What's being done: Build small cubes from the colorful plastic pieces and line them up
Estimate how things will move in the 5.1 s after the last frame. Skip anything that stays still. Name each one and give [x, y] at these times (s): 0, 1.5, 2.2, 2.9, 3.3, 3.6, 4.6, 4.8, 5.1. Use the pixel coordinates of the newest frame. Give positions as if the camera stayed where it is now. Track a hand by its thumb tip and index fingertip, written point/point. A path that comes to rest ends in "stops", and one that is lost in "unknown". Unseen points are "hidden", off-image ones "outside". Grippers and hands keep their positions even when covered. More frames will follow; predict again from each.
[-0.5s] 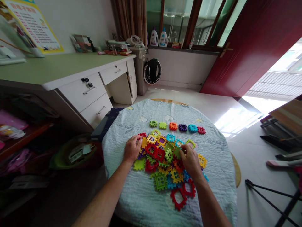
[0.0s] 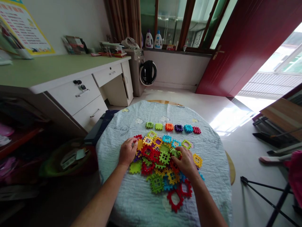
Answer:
green square plastic piece: [175, 153] [161, 141] [149, 124] stops
right hand: [173, 156]/[175, 150] [161, 146]/[159, 136] [150, 127]/[149, 120] [149, 129]/[148, 119] [156, 131]/[157, 121] [170, 149]/[170, 142] [170, 158]/[166, 155] [169, 161]/[163, 155] [167, 153]/[165, 155]

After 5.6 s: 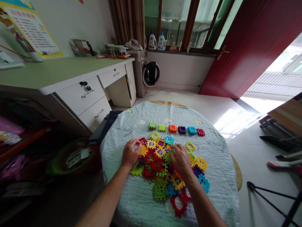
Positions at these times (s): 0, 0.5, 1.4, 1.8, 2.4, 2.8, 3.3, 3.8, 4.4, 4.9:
lime green plastic frame piece: [191, 147] [191, 147] [189, 146] [189, 145] [188, 145] [179, 136] [161, 126] stops
lime green plastic frame piece: [155, 136] [153, 137] [184, 153] [184, 153] [184, 153] hidden hidden hidden hidden hidden
right hand: [170, 151]/[168, 150] [152, 138]/[155, 134] [188, 148]/[190, 143] [188, 149]/[190, 144] [188, 149]/[188, 144] [178, 141]/[177, 133] [162, 131]/[160, 124] [162, 133]/[160, 125] [180, 141]/[180, 132] [205, 158]/[201, 156]

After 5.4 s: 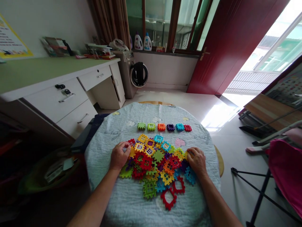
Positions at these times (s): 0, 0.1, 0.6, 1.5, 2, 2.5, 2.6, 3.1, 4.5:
solid yellow plastic piece: [132, 152] [132, 152] [132, 152] [132, 152] [132, 157] [131, 156] [131, 157] [128, 158] [133, 156]
orange-yellow plastic lattice piece: hidden hidden hidden [176, 155] [175, 152] [170, 156] [170, 156] [134, 151] hidden
left hand: [129, 146]/[129, 147] [129, 146]/[130, 147] [130, 146]/[130, 149] [129, 145]/[129, 149] [131, 146]/[129, 151] [126, 144]/[127, 148] [126, 144]/[127, 148] [124, 148]/[126, 147] [131, 163]/[136, 150]
right hand: [189, 154]/[187, 151] [189, 154]/[187, 151] [187, 152]/[186, 151] [175, 156]/[175, 153] [172, 153]/[172, 153] [168, 160]/[167, 152] [167, 159]/[166, 151] [132, 158]/[131, 149] [186, 141]/[187, 138]

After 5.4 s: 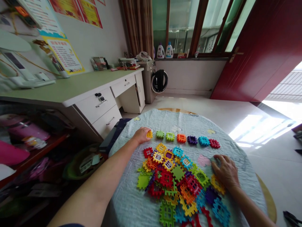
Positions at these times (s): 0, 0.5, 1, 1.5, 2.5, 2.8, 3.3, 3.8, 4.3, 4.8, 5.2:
yellow plastic frame piece: [161, 148] [161, 148] [161, 148] [161, 148] [161, 148] [163, 147] [154, 148] [153, 149] [154, 149] [161, 158] [162, 158]
yellow plastic window piece: [158, 157] [158, 157] [158, 157] [158, 157] [158, 157] [158, 157] [158, 157] [158, 157] [160, 161] [162, 161] [163, 161]
left hand: [149, 139]/[151, 132] [150, 139]/[151, 135] [149, 138]/[152, 134] [145, 143]/[148, 132] [154, 152]/[156, 152] [162, 152]/[163, 144] [152, 150]/[158, 148] [156, 153]/[152, 146] [155, 152]/[151, 149] [163, 164]/[160, 157] [164, 166]/[159, 157]

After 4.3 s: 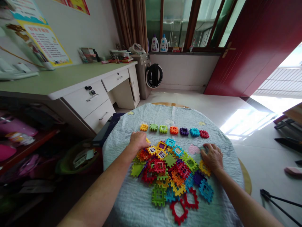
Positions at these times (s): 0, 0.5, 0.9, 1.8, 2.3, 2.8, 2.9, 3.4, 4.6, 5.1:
yellow plastic frame piece: [148, 141] [154, 148] [155, 149] [142, 138] [144, 126] stops
yellow plastic window piece: [152, 150] [154, 150] [155, 150] [142, 139] [144, 127] stops
left hand: [148, 143]/[145, 141] [156, 154]/[153, 148] [157, 155]/[152, 148] [145, 142]/[145, 134] [144, 131]/[145, 124] stops

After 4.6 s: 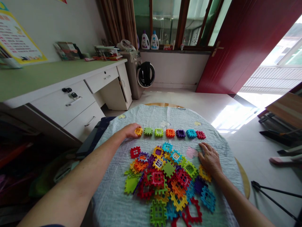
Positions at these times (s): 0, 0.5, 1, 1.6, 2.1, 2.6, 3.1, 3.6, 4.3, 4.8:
purple plastic frame piece: [143, 157] [143, 157] [143, 157] [143, 157] [143, 157] [143, 157] [143, 157] [143, 157] [145, 154] [137, 174]
left hand: [137, 137]/[141, 130] [137, 136]/[141, 129] [130, 149]/[129, 137] [133, 154]/[133, 151] [129, 156]/[131, 154] [132, 155]/[132, 156] [132, 155]/[132, 156] [137, 155]/[136, 153] [144, 162]/[148, 152] [135, 186]/[142, 168]

